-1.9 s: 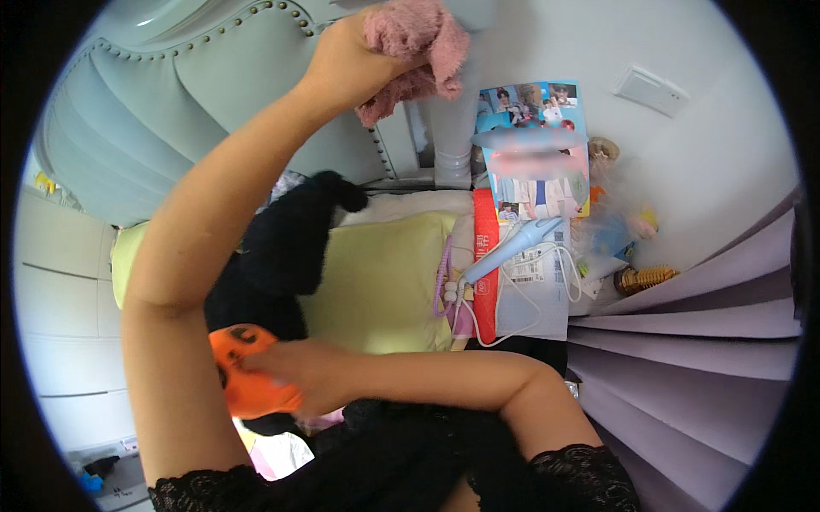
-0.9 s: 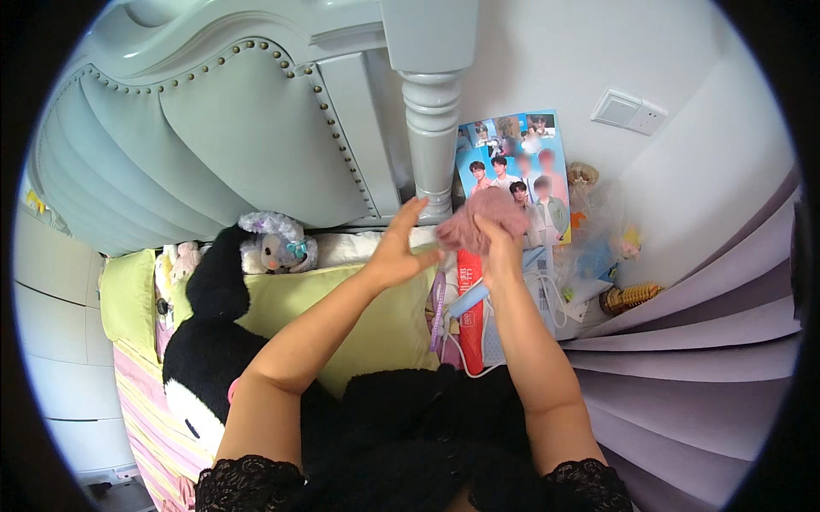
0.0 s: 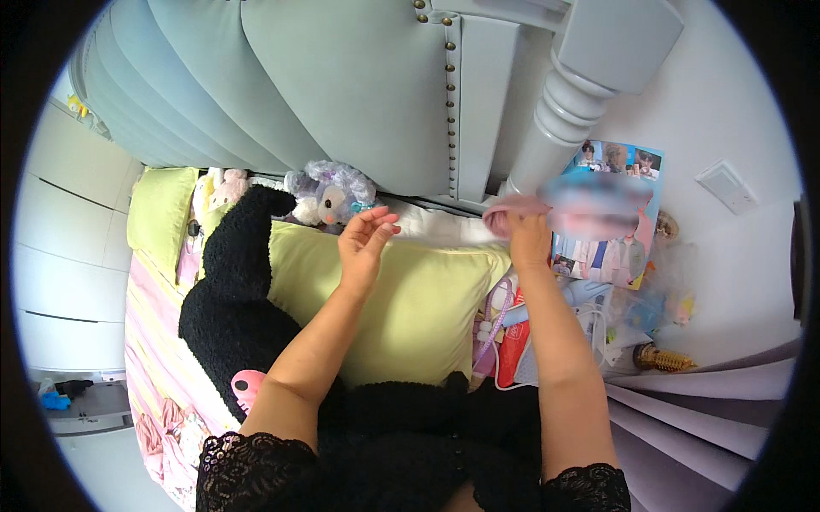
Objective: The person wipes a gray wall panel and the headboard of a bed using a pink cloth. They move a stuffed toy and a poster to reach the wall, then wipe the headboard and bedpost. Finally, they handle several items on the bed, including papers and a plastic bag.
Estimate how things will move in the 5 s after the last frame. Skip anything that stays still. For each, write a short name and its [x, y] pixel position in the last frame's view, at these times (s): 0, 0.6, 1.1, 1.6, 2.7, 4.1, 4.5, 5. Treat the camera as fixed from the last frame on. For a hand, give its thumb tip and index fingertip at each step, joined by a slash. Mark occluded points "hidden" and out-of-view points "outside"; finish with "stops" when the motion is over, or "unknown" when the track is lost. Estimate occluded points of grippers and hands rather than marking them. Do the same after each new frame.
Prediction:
pink cloth: [512, 214] [521, 218] [465, 186] [505, 61] [485, 29] hidden [531, 147] [509, 225]
left hand: [388, 225]/[386, 211] [383, 229]/[384, 216] [449, 184]/[479, 186] [526, 87]/[520, 75] [486, 69]/[489, 26] outside [505, 175]/[530, 148] [493, 202]/[492, 198]
right hand: [517, 225]/[520, 215] [528, 216]/[537, 195] [451, 234]/[467, 186] [502, 273]/[517, 238] [586, 230]/[605, 204] [623, 19]/outside [631, 19]/outside [642, 25]/outside

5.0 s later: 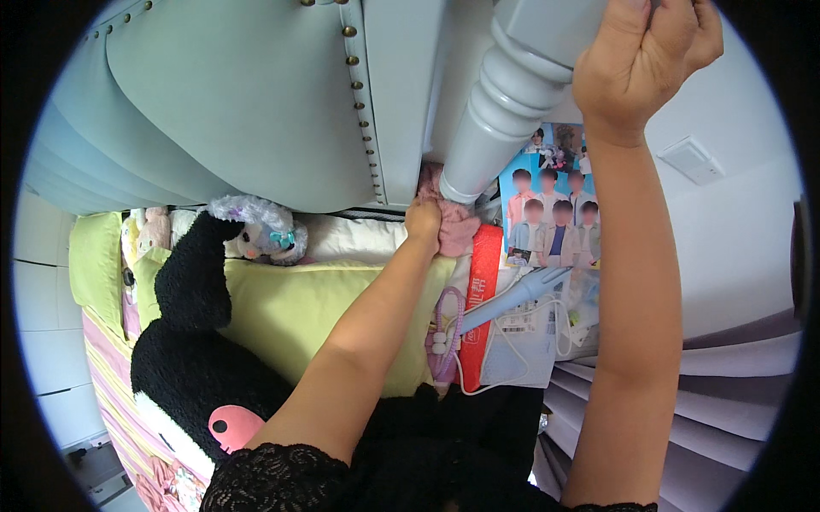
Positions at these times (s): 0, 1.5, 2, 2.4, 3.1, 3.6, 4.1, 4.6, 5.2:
pink cloth: [451, 220] [458, 235] [450, 217] [494, 227] [468, 214] [489, 241] [473, 200] [450, 218] [456, 231]
left hand: [430, 198]/[428, 193] [454, 206]/[428, 189] [475, 227]/[440, 205] [484, 222]/[460, 208] [463, 220]/[449, 193] [475, 222]/[501, 217] [474, 182]/[441, 153] stops

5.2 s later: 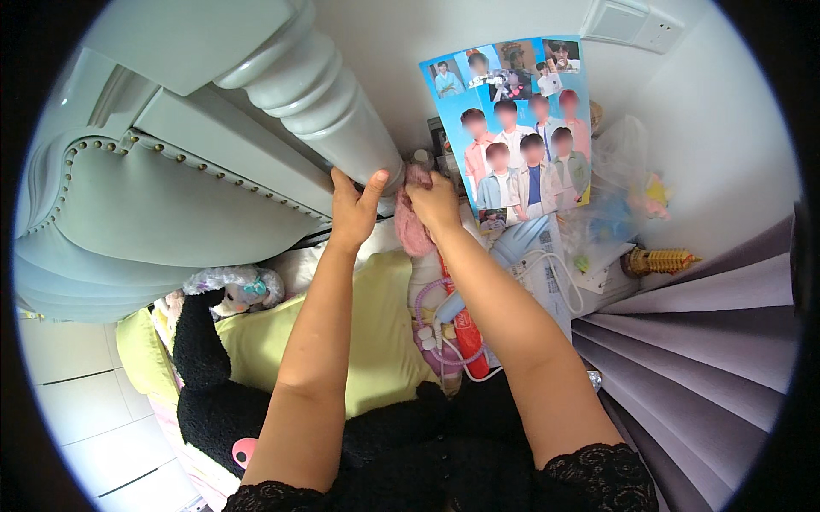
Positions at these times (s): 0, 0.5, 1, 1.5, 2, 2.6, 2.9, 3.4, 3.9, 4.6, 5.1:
pink cloth: [413, 220] [404, 177] [411, 185] [379, 243] [428, 184] [397, 144] [378, 131] [409, 222] [404, 268] [408, 274] [396, 295]
blue boy band poster: [515, 131] [515, 131] [515, 131] [515, 131] [515, 131] [515, 131] [515, 131] [515, 131] [515, 131] [508, 114] [532, 319]
left hand: [384, 170]/[355, 154] [377, 192]/[361, 182] [388, 199]/[387, 200] [350, 219]/[360, 212] [298, 198]/[328, 186] [355, 127]/[293, 107] [353, 128]/[292, 106] [361, 126]/[307, 106] [379, 247]/[383, 227] [380, 259]/[397, 225] [360, 273]/[382, 246]
right hand: [409, 185]/[416, 182] [410, 144]/[400, 146] [414, 160]/[416, 161] [427, 219]/[430, 194] [417, 178]/[425, 152] [395, 120]/[387, 133] [382, 99]/[369, 94] [415, 182]/[406, 189] [411, 230]/[404, 226] [570, 120]/[568, 102] [587, 310]/[585, 297]

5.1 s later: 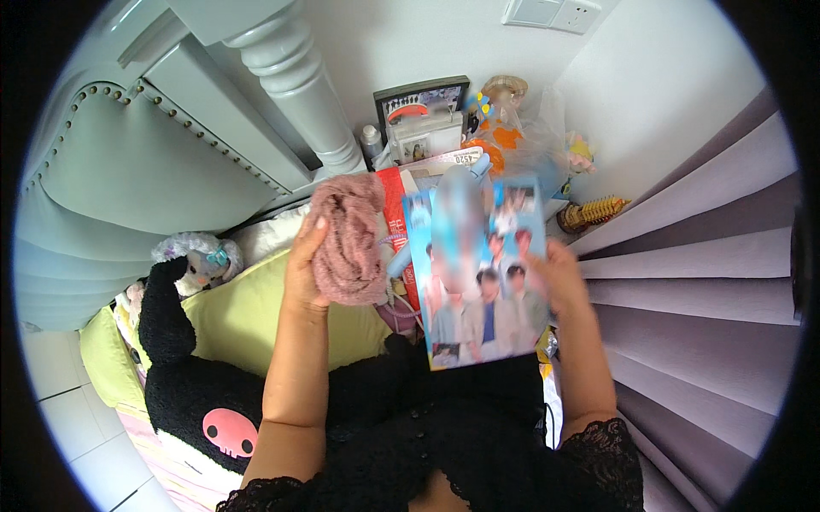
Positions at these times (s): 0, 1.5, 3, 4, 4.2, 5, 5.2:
pink cloth: [348, 239] hidden [338, 242] [341, 251] [340, 253] [359, 256] [355, 269]
blue boy band poster: [477, 273] [406, 231] [306, 352] [305, 318] stops
light blue curling iron: [400, 262] [400, 262] [400, 262] [465, 198] [477, 203] [505, 250] [459, 251]
right hand: [526, 253]/[522, 243] [430, 214]/[417, 216] [323, 345]/[340, 337] [441, 211]/[485, 194] [451, 213]/[482, 189] [482, 275]/[494, 232] [442, 264]/[463, 236]

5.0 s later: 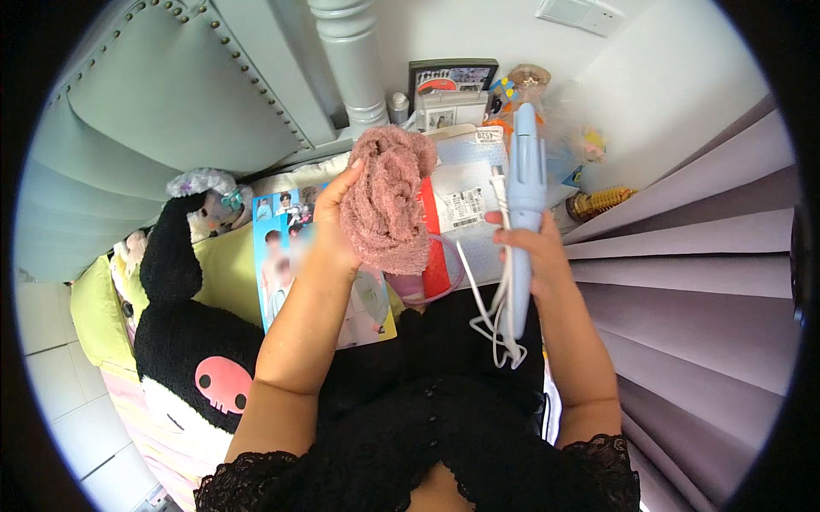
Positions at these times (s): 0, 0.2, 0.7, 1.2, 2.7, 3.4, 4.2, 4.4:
pink cloth: [388, 198] [382, 212] [426, 269] [110, 385] [396, 228] [367, 220] [390, 232] [403, 241]
light blue curling iron: [524, 211] [473, 219] [462, 229] [125, 331] [194, 439] stops
bubble mailer with red strip: [465, 209] [465, 209] [465, 209] hidden [463, 216] [530, 236] [491, 269] [490, 274]
left hand: [351, 163]/[383, 158] [354, 178]/[383, 172] [414, 236]/[430, 236] [101, 388]/[96, 357] [378, 197]/[390, 190] [342, 192]/[362, 183] [369, 202]/[386, 196] [387, 209]/[403, 204]
right hand: [501, 233]/[513, 198] [455, 231]/[477, 207] [447, 246]/[475, 224] [54, 319]/[35, 241] [492, 231]/[496, 225] [570, 273]/[573, 250] [527, 296]/[527, 287] [523, 306]/[524, 296]

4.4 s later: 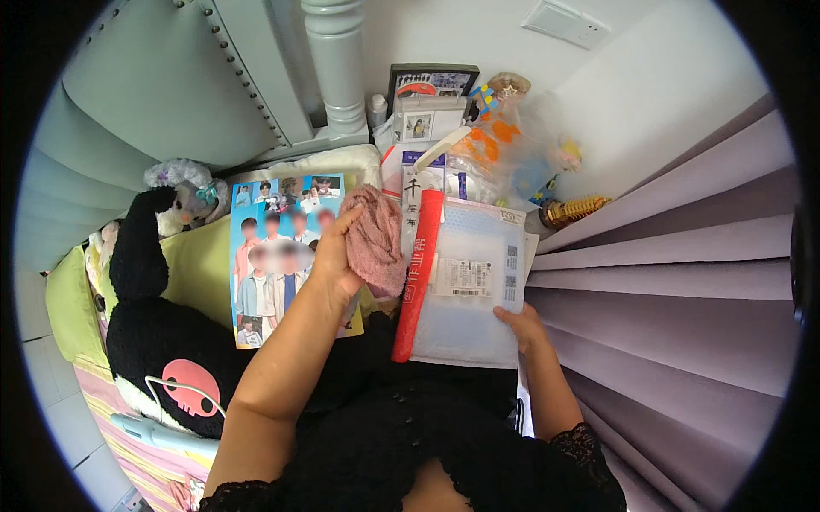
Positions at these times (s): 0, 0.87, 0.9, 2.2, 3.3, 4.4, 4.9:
pink cloth: [375, 241] [372, 242] [375, 243] [391, 231] [387, 214] [154, 300] [397, 208]
bubble mailer with red strip: [461, 279] [450, 236] [446, 238] [450, 217] [451, 191] [132, 368] [132, 368]
printed paper sheets: hidden [543, 205] [531, 203] [541, 169] hidden [455, 221] [446, 214]
left hand: [360, 208]/[376, 204] [368, 212]/[384, 207] [371, 213]/[385, 208] [388, 202]/[402, 200] [379, 170]/[398, 154] [105, 298]/[114, 251] [394, 166]/[408, 172]
right hand: [495, 311]/[496, 301] [487, 287]/[498, 259] [482, 283]/[493, 258] [491, 253]/[504, 230] [502, 254]/[499, 234] [271, 269]/[271, 233] [453, 244]/[470, 243]

